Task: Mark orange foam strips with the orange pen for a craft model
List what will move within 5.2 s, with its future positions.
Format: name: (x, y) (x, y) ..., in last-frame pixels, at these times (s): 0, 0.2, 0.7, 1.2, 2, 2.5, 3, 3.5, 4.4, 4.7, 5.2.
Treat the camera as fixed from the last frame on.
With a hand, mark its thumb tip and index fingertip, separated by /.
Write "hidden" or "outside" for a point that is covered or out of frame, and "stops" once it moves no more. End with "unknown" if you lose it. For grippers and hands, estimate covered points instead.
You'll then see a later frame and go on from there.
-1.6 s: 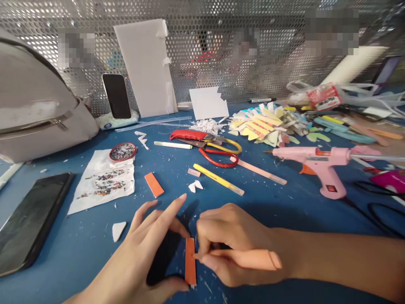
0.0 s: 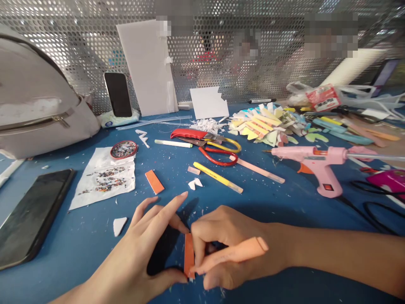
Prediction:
orange marker pen: (229, 256) (232, 254) (230, 247) (231, 251) (232, 257) (229, 234) (226, 225) (233, 221) (233, 227) (233, 228) (235, 240)
left hand: (178, 263)/(183, 197) (178, 262)/(186, 197) (180, 257)/(186, 196) (179, 261)/(189, 198) (180, 263)/(189, 200) (179, 260)/(186, 199) (178, 260)/(186, 200) (175, 266)/(183, 198) (166, 241)/(188, 202) stops
right hand: outside/(207, 276) outside/(210, 273) (199, 292)/(212, 268) (198, 286)/(214, 269) (197, 292)/(215, 269) (196, 237)/(214, 241) (193, 222)/(214, 229) (199, 215)/(218, 230) (197, 230)/(226, 232) (196, 231)/(227, 233) (201, 241)/(225, 243)

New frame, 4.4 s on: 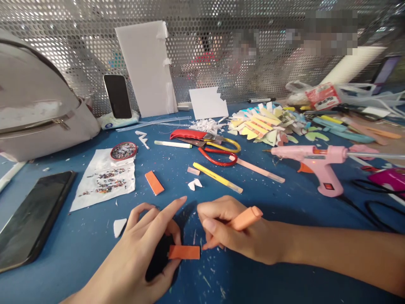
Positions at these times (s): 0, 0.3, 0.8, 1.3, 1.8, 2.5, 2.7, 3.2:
orange marker pen: (233, 227) (233, 228) (234, 240) (236, 244) (238, 235) (265, 290) (270, 303) (261, 277)
orange foam strip: (185, 253) (185, 252) (185, 252) (185, 252) (154, 179) (168, 182) stops
triangular foam piece: (118, 227) (118, 227) (118, 227) (118, 227) (118, 227) (118, 227) (114, 232) (123, 234)
left hand: (166, 242)/(187, 202) (166, 241)/(187, 202) (167, 241)/(187, 202) (166, 243)/(187, 204) (147, 171)/(145, 135) (134, 224)/(131, 206) (122, 229)/(121, 226) (130, 229)/(143, 209)
right hand: (196, 231)/(226, 233) (195, 232)/(227, 234) (200, 241)/(225, 244) (200, 251)/(223, 251) (204, 233)/(223, 242) outside/(235, 283) outside/(237, 299) (226, 290)/(226, 272)

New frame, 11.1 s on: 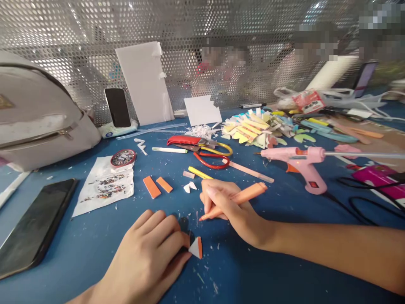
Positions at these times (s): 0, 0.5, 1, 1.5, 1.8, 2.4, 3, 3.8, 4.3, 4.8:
orange marker pen: (234, 202) (232, 203) (238, 207) (223, 228) (224, 233) (222, 226) (217, 229) (225, 234) (222, 233) (220, 231)
triangular foam piece: (197, 247) (197, 247) (198, 251) (192, 253) (193, 252) (193, 252) (193, 254) (197, 258) stops
left hand: (185, 244)/(187, 247) (212, 273)/(189, 246) (198, 248)/(194, 247) (188, 253)/(191, 242) (191, 252)/(190, 242) (194, 255)/(193, 243) (194, 255)/(193, 243) (206, 270)/(193, 247) (203, 274)/(188, 250) (204, 276)/(189, 250)
right hand: (203, 186)/(213, 214) (201, 187)/(211, 214) (206, 191)/(218, 221) (189, 228)/(208, 234) (192, 232)/(210, 239) (186, 234)/(209, 239) (183, 239)/(207, 240) (190, 240)/(213, 245) (188, 240)/(212, 244) (187, 245)/(211, 247)

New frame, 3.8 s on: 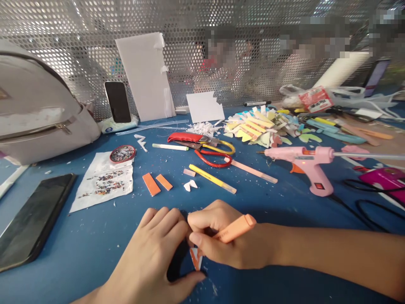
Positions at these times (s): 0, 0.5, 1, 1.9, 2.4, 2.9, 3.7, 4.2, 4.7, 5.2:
orange marker pen: (227, 235) (224, 233) (221, 232) (224, 239) (227, 249) (229, 235) (228, 238) (228, 240) (231, 246) (228, 242)
left hand: (205, 270)/(192, 247) (202, 274)/(187, 249) (203, 276)/(188, 249) (202, 272)/(190, 249) (200, 268)/(190, 251) (188, 264)/(190, 245) (189, 259)/(191, 246) (188, 261)/(189, 248) (189, 264)/(189, 249) (190, 267)/(189, 249)
right hand: (190, 240)/(213, 246) (187, 240)/(213, 245) (186, 245)/(212, 248) (187, 258)/(212, 255) (187, 263)/(212, 256) (193, 237)/(214, 241) (192, 244)/(216, 246) (192, 246)/(215, 246) (191, 250)/(214, 249) (190, 254)/(215, 250)

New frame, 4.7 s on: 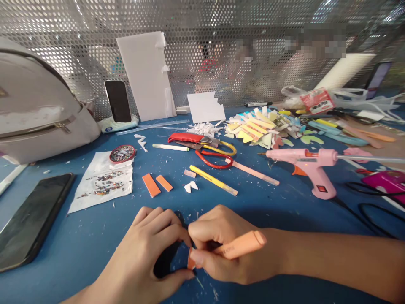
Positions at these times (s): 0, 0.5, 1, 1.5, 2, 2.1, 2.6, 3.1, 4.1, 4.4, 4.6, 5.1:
orange marker pen: (232, 250) (229, 246) (229, 244) (227, 240) (227, 244) (226, 240) (225, 239) (224, 233) (224, 231) stops
left hand: (188, 268)/(189, 252) (189, 270)/(189, 252) (197, 272)/(187, 253) (196, 273)/(187, 254) (194, 269)/(187, 252) (194, 270)/(186, 253) (196, 272)/(189, 250) (197, 272)/(189, 249) (196, 274)/(187, 251) (196, 274)/(186, 252) (196, 273)/(187, 250) (194, 271)/(186, 251)
right hand: (191, 254)/(215, 253) (190, 258)/(215, 254) (189, 253)/(214, 253) (187, 254)/(213, 252) (186, 259)/(214, 255) (186, 258)/(214, 254) (186, 248)/(215, 249) (185, 242)/(215, 243) (184, 237)/(212, 244) (184, 237)/(212, 245) (182, 239)/(213, 245) (185, 235)/(212, 244)

